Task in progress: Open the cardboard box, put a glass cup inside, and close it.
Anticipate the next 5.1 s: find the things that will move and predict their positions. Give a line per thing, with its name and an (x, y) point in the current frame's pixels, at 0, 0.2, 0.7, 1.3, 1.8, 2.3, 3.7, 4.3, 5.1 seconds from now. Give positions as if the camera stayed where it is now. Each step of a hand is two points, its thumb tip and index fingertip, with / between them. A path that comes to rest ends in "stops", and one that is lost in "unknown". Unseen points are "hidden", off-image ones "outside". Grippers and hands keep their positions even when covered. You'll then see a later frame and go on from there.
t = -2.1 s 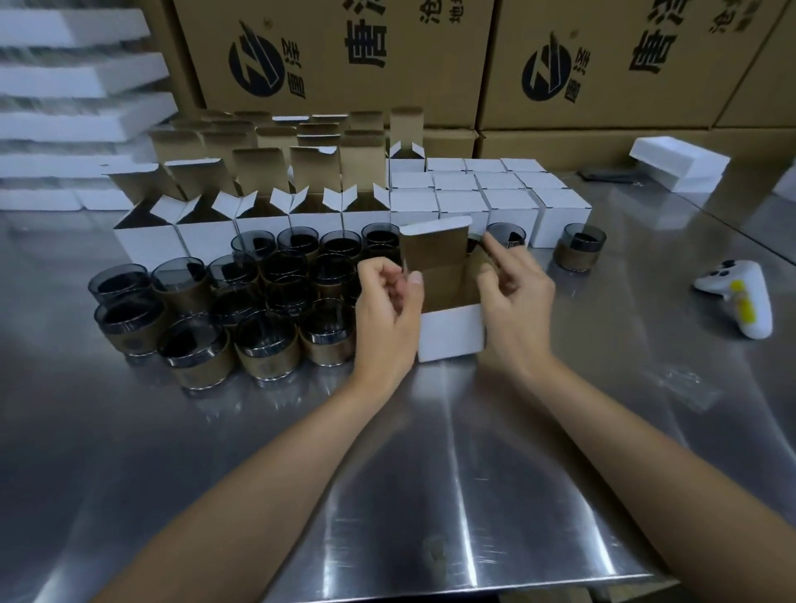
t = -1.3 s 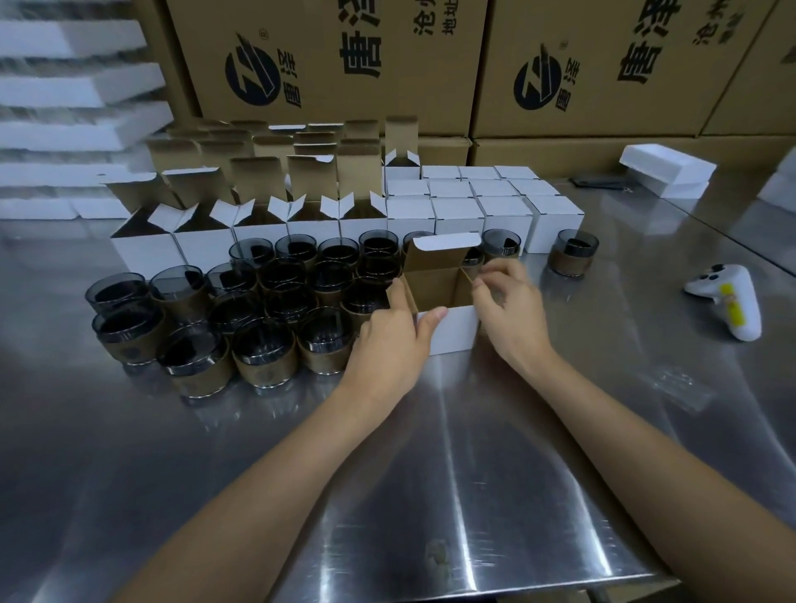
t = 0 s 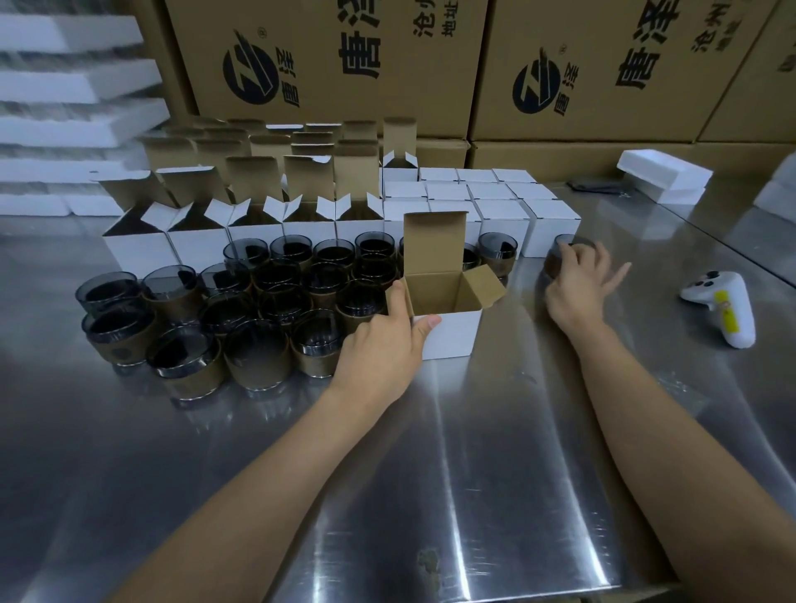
dark glass cup with brown sleeve: (565, 256) (546, 272) (499, 298) (519, 235) (443, 286) (436, 300) hidden hidden hidden
left hand: (431, 311)/(394, 275) (431, 310)/(394, 273) (429, 309)/(394, 272) (427, 310)/(392, 273) (432, 310)/(401, 273) (427, 311)/(394, 273) (429, 312)/(427, 291) (430, 310)/(408, 272) (407, 298)/(412, 295)
right hand: (567, 288)/(565, 250) (560, 289)/(540, 256) (534, 256)/(511, 249) (530, 235)/(533, 241) (445, 306)/(458, 297) (457, 296)/(441, 301) (456, 293)/(456, 259) (457, 280)/(454, 274) (450, 308)/(453, 298)

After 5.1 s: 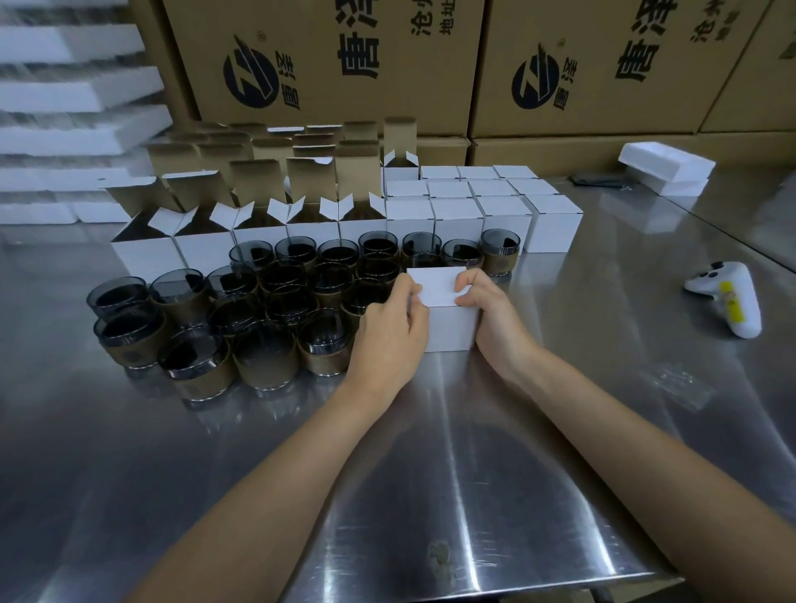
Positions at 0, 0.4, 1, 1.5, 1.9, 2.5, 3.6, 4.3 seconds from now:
small white cardboard box: (443, 308) (449, 306) (454, 168) (406, 140) (401, 145) (394, 147) (397, 175) (397, 175)
left hand: (412, 296)/(417, 293) (421, 296)/(410, 285) (456, 320)/(443, 332) (455, 311)/(443, 327) (456, 307)/(447, 322) (456, 308)/(445, 324) (458, 305)/(443, 320) (449, 328)/(428, 336)
right hand: (454, 305)/(457, 294) (456, 317)/(468, 284) (463, 177)/(486, 146) (419, 163)/(421, 113) (412, 163)/(412, 132) (409, 161)/(397, 139) (415, 181)/(401, 180) (395, 166)/(409, 163)

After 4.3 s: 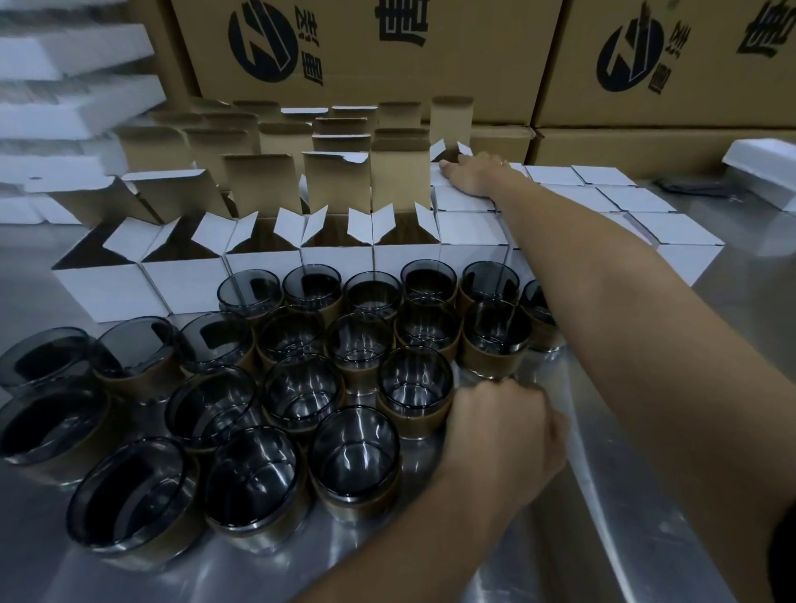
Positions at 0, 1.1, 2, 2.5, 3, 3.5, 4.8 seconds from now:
small white cardboard box: (450, 152) (450, 152) (556, 89) (686, 595) (628, 575) (597, 527) (613, 555)
dark glass cup with brown sleeve: (605, 302) (605, 302) (605, 302) (605, 302) (605, 302) (605, 302) (622, 336)
left hand: (538, 425)/(508, 440) (536, 427)/(503, 435) (564, 381)/(538, 396) (527, 445)/(500, 477) (526, 424)/(495, 405) (496, 420)/(453, 347) (539, 436)/(465, 375)
right hand: (444, 163)/(460, 159) (447, 163)/(469, 152) (625, 71)/(571, 123) (636, 364)/(634, 334) (630, 367)/(605, 347) (585, 376)/(618, 423) (629, 330)/(614, 312)

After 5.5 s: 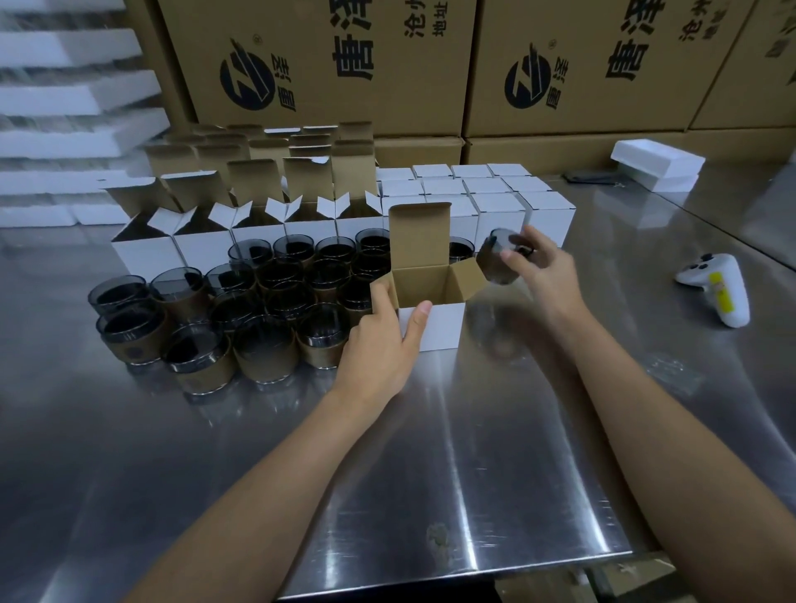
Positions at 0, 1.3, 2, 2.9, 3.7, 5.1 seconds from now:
dark glass cup with brown sleeve: (502, 256) (423, 290) (425, 290) (425, 290) hidden hidden
left hand: (424, 301)/(390, 278) (428, 302)/(390, 278) (423, 303)/(390, 275) (425, 302)/(399, 257) (401, 292)/(412, 283) (406, 294)/(395, 271)
right hand: (502, 252)/(521, 228) (429, 293)/(429, 314) (458, 271)/(435, 260) (446, 284)/(430, 264) (476, 252)/(439, 262) (440, 291)/(432, 276)

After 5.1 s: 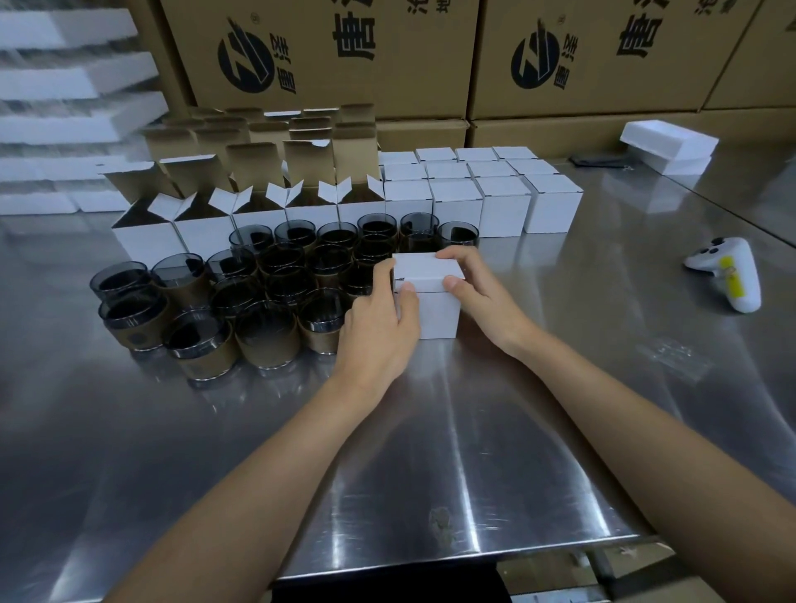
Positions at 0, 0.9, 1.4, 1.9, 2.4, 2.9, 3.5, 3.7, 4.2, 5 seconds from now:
small white cardboard box: (427, 295) (428, 296) (442, 274) (473, 252) (525, 164) (513, 163) (561, 157) stops
left hand: (409, 279)/(397, 256) (400, 281)/(403, 268) (417, 267)/(412, 254) (460, 293)/(423, 262) (435, 308)/(431, 275) (431, 310)/(441, 295) (434, 312)/(444, 310) (434, 313)/(443, 314) (428, 303)/(439, 313) (405, 294)/(424, 312)
right hand: (443, 276)/(436, 261) (433, 312)/(431, 274) (447, 291)/(444, 246) (481, 266)/(482, 222) (531, 168)/(537, 148) (483, 179)/(537, 139) (539, 176)/(600, 133) (535, 179)/(597, 137) (527, 230)/(555, 191) (409, 282)/(389, 289)

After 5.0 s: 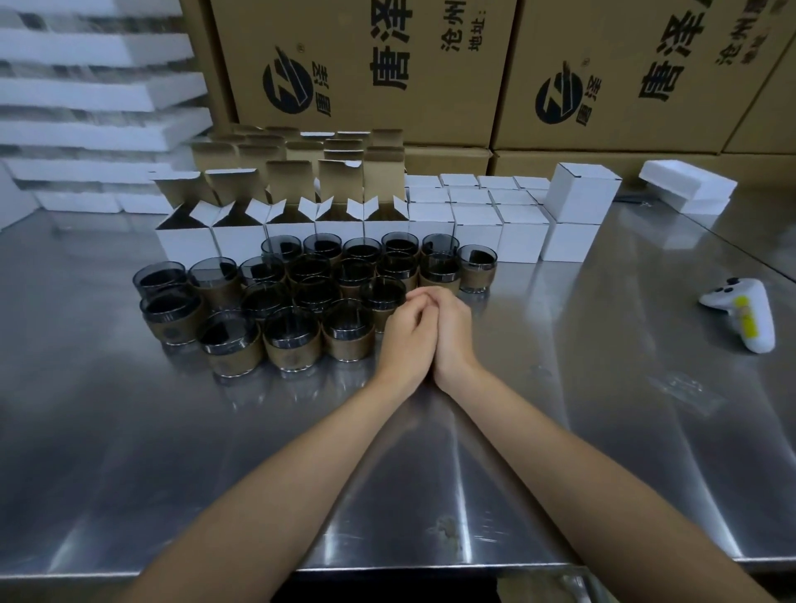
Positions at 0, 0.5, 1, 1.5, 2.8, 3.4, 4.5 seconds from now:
small white cardboard box: (386, 225) (386, 225) (386, 222) (384, 157) (466, 332) (452, 319) (456, 331)
left hand: (423, 310)/(441, 328) (382, 214)/(379, 226) (362, 205)/(364, 210) (348, 103)/(341, 120) (414, 291)/(419, 330) (435, 302)/(410, 304) (419, 311)/(432, 273)
right hand: (428, 299)/(409, 304) (432, 277)/(405, 293) (429, 286)/(408, 297) (433, 281)/(409, 295) (470, 281)/(516, 297) (487, 282)/(497, 298) (538, 300)/(514, 248)

